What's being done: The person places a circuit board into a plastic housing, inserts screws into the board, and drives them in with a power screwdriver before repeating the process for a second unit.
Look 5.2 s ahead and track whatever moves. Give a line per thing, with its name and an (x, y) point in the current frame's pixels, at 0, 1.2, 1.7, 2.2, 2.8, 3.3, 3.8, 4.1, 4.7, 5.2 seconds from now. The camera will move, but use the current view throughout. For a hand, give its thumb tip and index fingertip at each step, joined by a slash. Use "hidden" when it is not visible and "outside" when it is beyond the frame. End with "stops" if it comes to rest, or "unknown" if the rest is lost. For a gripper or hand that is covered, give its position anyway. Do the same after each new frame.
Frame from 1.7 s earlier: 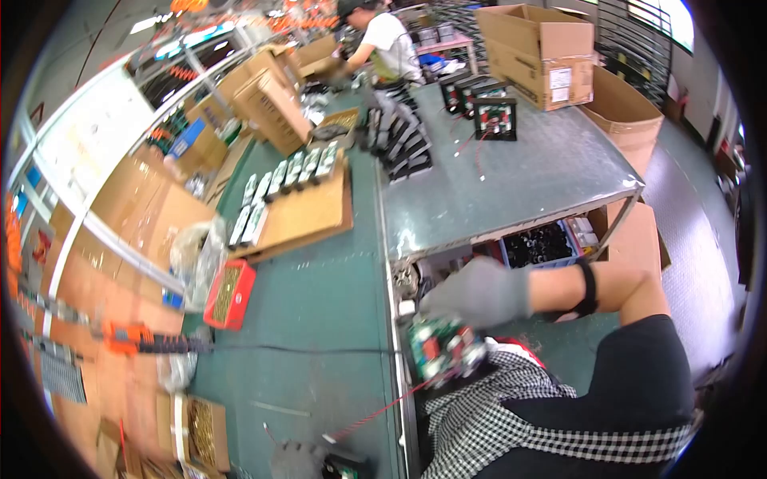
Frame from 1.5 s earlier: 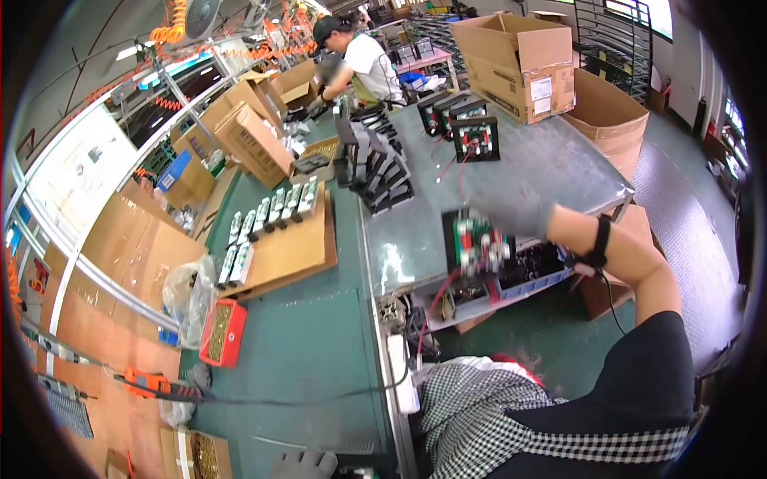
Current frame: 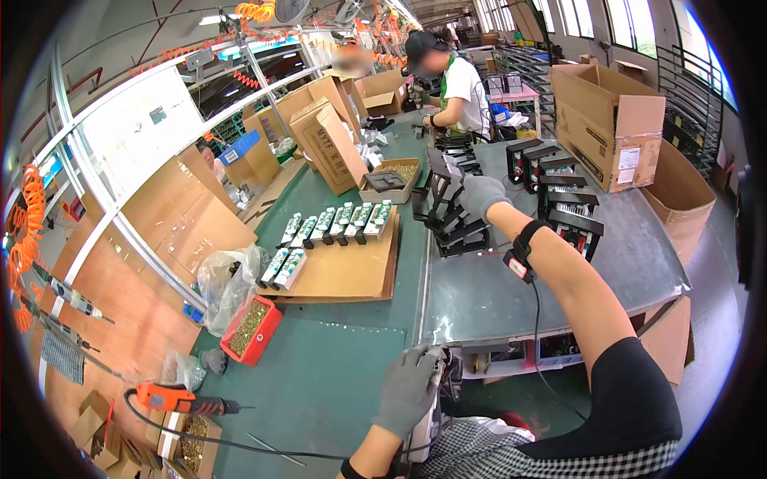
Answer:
left hand: (436, 373)/(436, 348) outside outside unknown
right hand: (462, 193)/(470, 189) outside outside outside outside outside outside outside outside outside

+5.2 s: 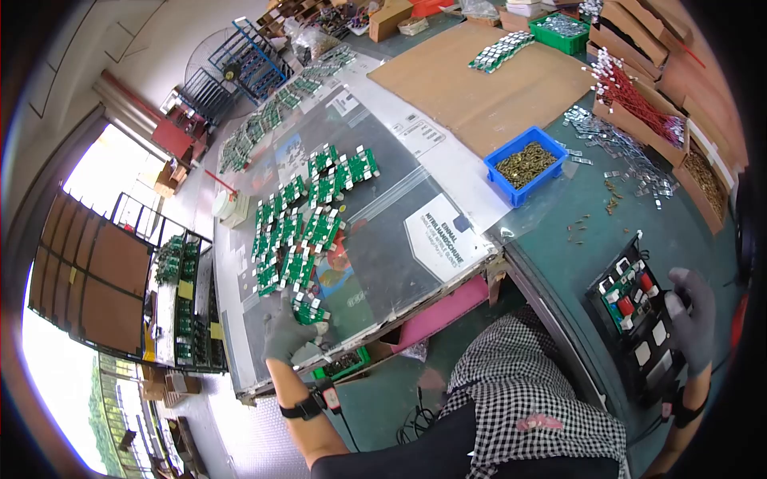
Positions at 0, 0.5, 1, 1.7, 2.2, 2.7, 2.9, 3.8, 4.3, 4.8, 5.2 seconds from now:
green circuit board with red capacitors: (308, 310) (626, 277) (672, 318) (700, 351) (686, 365) (689, 346) stops
left hand: (326, 329)/(282, 286) (589, 247)/(611, 217) (616, 269)/(634, 275) (686, 367)/(701, 352) (701, 306)/(712, 263) (652, 250)/(647, 209) (612, 189)/(603, 160) (613, 215)/(614, 208) (666, 299)/(676, 287) (661, 295)/(670, 281) (636, 304)/(639, 267)
right hand: (675, 302)/(677, 277) (641, 324)/(649, 306) (683, 350)/(696, 318) (656, 406)/(665, 391) (656, 406)/(667, 399) (673, 383)/(684, 374) unknown

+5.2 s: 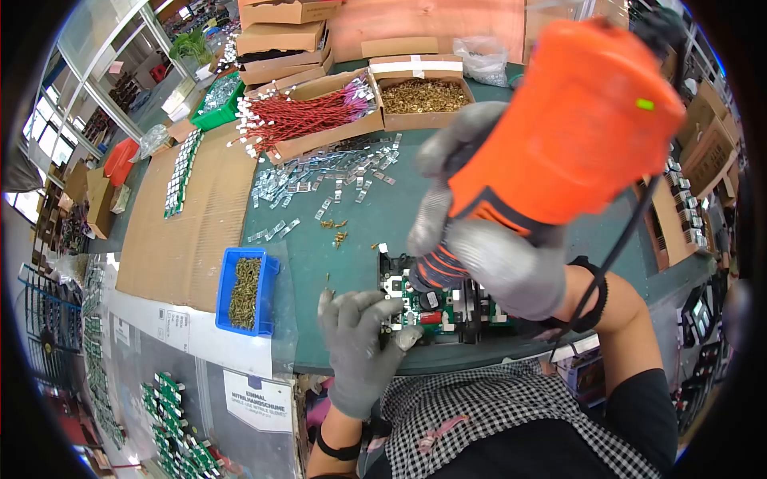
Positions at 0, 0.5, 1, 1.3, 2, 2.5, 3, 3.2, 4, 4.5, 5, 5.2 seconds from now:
orange and black power screwdriver: (533, 162) (441, 173) (398, 179) (546, 159) (646, 221) (650, 224) (587, 183) (572, 184) (543, 197) (527, 205) (519, 189) (516, 160)
left hand: (425, 329)/(394, 302) (422, 335)/(412, 322) (421, 335)/(411, 318) (342, 265)/(332, 258) (440, 300)/(432, 280) (445, 305)/(430, 288) (464, 333)/(440, 268) (463, 336)/(438, 270) (462, 332)/(441, 270) (460, 333)/(439, 275) (458, 269)/(447, 260) (452, 273)/(444, 254)
right hand: (430, 225)/(447, 129) (369, 225)/(382, 169) (356, 240)/(361, 185) (450, 213)/(456, 115) (629, 241)/(620, 113) (610, 269)/(618, 120) (512, 225)/(533, 151) (499, 219)/(517, 163) (466, 240)/(481, 179) (451, 253)/(470, 185) (461, 244)/(480, 170) (460, 246)/(479, 157)

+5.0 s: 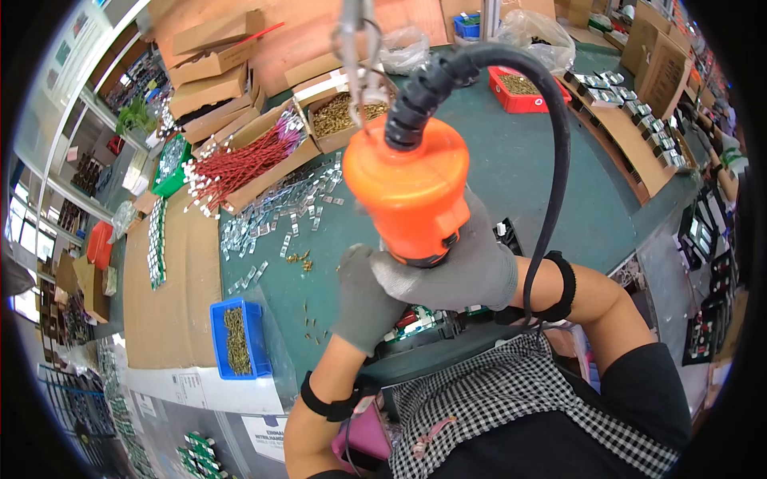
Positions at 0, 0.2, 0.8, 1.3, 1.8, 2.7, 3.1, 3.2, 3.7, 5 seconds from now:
orange and black power screwdriver: (411, 194) (396, 167) (409, 233) (505, 98) (513, 101) (513, 101) (513, 101) (513, 101) (513, 101) (503, 84)
thin metal rod: (458, 179) (458, 179) (458, 179) (466, 188) (472, 193) (482, 215) hidden hidden hidden (401, 224)
left hand: (414, 272)/(401, 266) (410, 277)/(397, 261) (413, 283)/(389, 240) (424, 281)/(418, 270) (406, 270)/(400, 266) (383, 315)/(383, 309) (400, 310)/(400, 291) (402, 312)/(400, 289) (404, 306)/(403, 294) (407, 302)/(391, 297)
right hand: (378, 260)/(370, 187) (373, 264)/(365, 174) (401, 292)/(381, 214) (432, 149)/(442, 79) (483, 198)/(471, 188) (490, 199)/(470, 228) (414, 241)/(415, 274) (385, 280)/(390, 294) (413, 281)/(413, 275) (474, 112)/(499, 78)

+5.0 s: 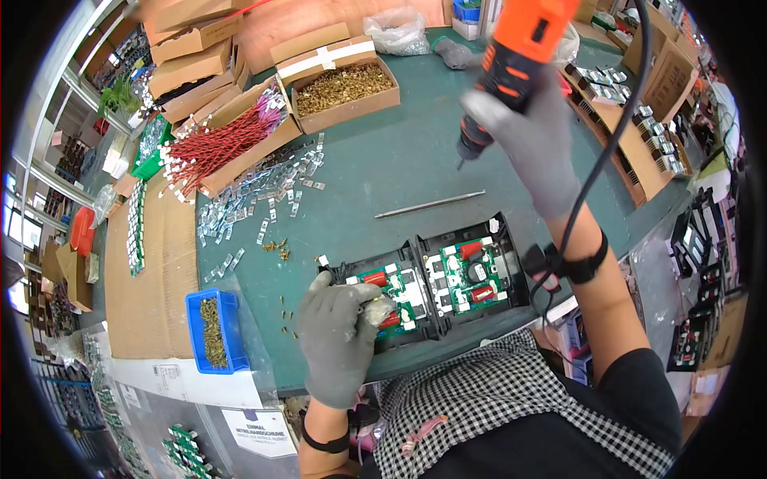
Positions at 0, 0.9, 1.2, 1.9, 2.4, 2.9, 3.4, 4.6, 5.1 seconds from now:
orange and black power screwdriver: (513, 66) (606, 190) (593, 183) (493, 149) (461, 155) (531, 163) (666, 160) (667, 151) (615, 147)
left hand: (389, 302)/(372, 297) (431, 310)/(398, 302) (425, 306)/(403, 298) (426, 332)/(377, 266) (420, 336)/(382, 267) (289, 278)/(275, 268) (286, 256)/(278, 255) (470, 278)/(463, 244) (480, 283)/(480, 258)
right hand: (475, 95)/(507, 59) (548, 187)/(460, 207) (525, 204)/(456, 219) (412, 219)/(424, 122) (387, 234)/(389, 152) (449, 218)/(457, 99) (650, 185)/(606, 89) (600, 197)/(607, 106) (547, 187)/(560, 125)

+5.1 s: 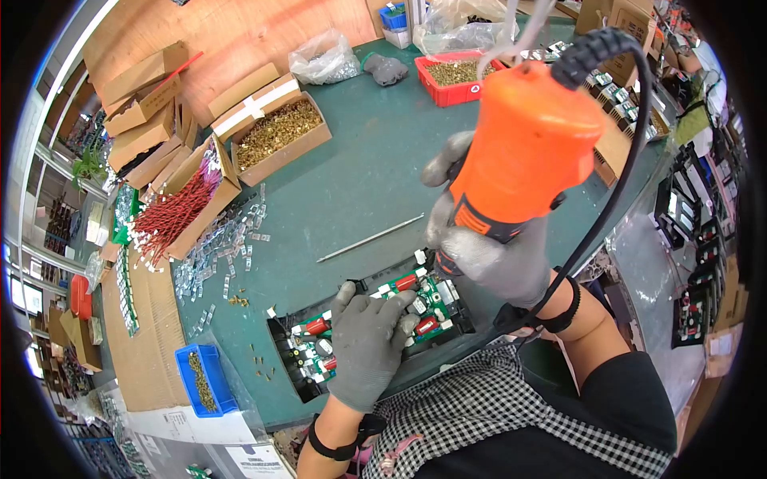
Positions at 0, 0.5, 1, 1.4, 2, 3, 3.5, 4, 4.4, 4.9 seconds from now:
orange and black power screwdriver: (513, 168) (499, 175) (485, 161) (506, 144) (507, 245) (408, 181) (317, 218) (380, 273) (514, 367) (515, 340)
left hand: (413, 319)/(409, 295) (407, 321)/(406, 296) (409, 316)/(411, 295) (399, 316)/(395, 287) (380, 329)/(349, 298) (409, 348)/(398, 337) (409, 348)/(397, 332) (269, 372)/(265, 370) (293, 363)/(277, 351) (266, 357)/(258, 348)
right hand: (438, 230)/(442, 154) (431, 243)/(430, 182) (422, 238)/(432, 164) (436, 233)/(440, 154) (425, 327)/(409, 143) (333, 270)/(330, 195) (307, 293)/(292, 240) (345, 342)/(319, 170) (506, 440)/(438, 181) (522, 421)/(473, 162)

